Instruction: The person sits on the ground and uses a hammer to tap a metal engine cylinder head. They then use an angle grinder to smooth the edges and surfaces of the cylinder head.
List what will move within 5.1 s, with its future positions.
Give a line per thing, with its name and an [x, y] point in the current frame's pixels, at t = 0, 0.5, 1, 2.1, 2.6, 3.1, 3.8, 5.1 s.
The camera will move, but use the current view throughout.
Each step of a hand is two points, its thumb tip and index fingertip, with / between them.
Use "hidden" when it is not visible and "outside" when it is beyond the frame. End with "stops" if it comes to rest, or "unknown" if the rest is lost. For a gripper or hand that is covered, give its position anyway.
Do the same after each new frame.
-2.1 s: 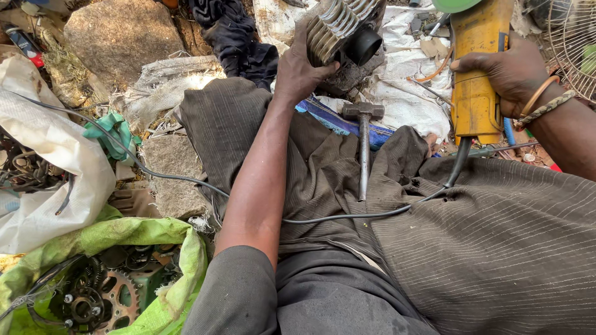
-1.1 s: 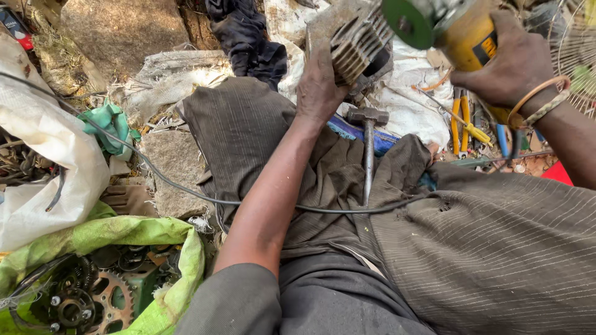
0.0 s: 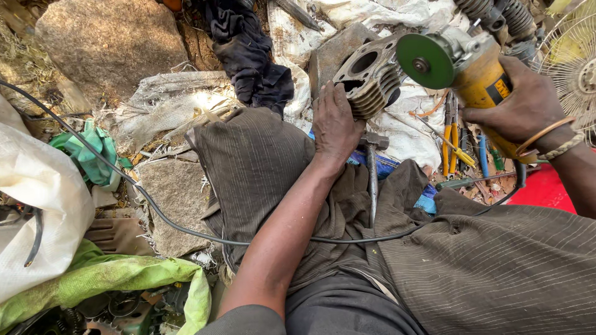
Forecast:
yellow angle grinder with green disc: [480, 79] [481, 70] [463, 73] [468, 69] [449, 78] stops
left hand: [361, 117]/[337, 84] [355, 115]/[348, 79] [349, 111]/[347, 72] [372, 110]/[341, 81] [371, 109]/[348, 87] stops
right hand: [466, 116]/[493, 70] [468, 106]/[491, 69] [451, 107]/[467, 58] [450, 104]/[475, 52] [440, 113]/[465, 61] [437, 111]/[461, 61] [436, 111]/[462, 53] [439, 114]/[467, 56]

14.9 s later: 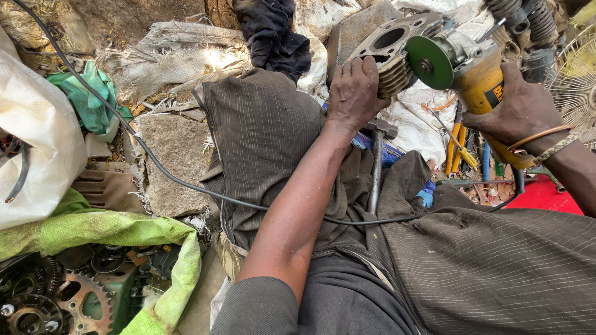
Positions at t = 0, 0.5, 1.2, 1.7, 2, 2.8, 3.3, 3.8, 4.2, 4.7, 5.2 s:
finned metal engine cylinder head: [390, 53] [389, 53] [392, 53] [393, 53] [392, 53] [392, 53] [394, 55] [396, 57] [393, 56] [397, 53] [406, 54]
yellow angle grinder with green disc: [477, 82] [477, 83] [477, 85] [477, 87] [477, 88] [477, 91] [479, 93] [471, 98] [474, 95] [477, 96] [478, 100]
right hand: [462, 121]/[503, 72] [462, 122]/[501, 74] [463, 121]/[499, 77] [463, 124]/[499, 77] [463, 125]/[500, 78] [463, 129]/[502, 83] [464, 131]/[502, 87] [464, 135]/[495, 93] [460, 133]/[495, 90] [463, 133]/[498, 92] [465, 141]/[498, 102]

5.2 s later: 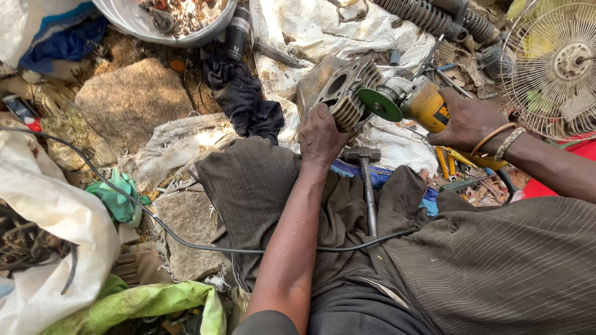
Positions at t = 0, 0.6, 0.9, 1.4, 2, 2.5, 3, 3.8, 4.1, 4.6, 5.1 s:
yellow angle grinder with green disc: [423, 104] [421, 108] [426, 107] [421, 110] [421, 109] [421, 108] [421, 107] [418, 104] [416, 100] [413, 97] [411, 92]
right hand: [428, 141]/[441, 99] [428, 143]/[443, 100] [432, 145]/[445, 104] [428, 144]/[443, 96] [428, 144]/[443, 100] [429, 142]/[441, 99] [428, 143]/[441, 98] [426, 138]/[440, 92] [423, 138]/[438, 90] [416, 134]/[436, 90] [413, 131]/[431, 90]

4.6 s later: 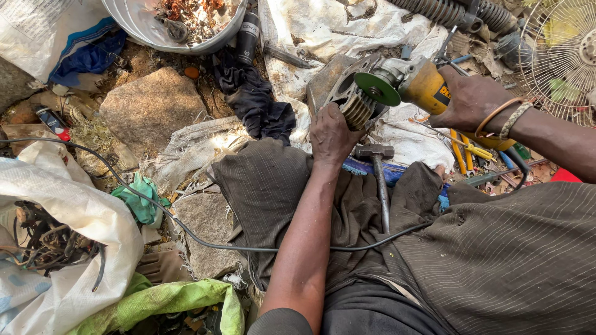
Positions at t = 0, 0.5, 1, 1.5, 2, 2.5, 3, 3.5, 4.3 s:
yellow angle grinder with green disc: [425, 87] [422, 82] [441, 82] [426, 83] [423, 80] [419, 79] stops
right hand: [428, 125]/[448, 78] [425, 122]/[442, 79] [445, 117]/[462, 69] [430, 118]/[444, 68] [428, 116]/[442, 66] [425, 114]/[439, 64] [426, 116]/[440, 67] stops

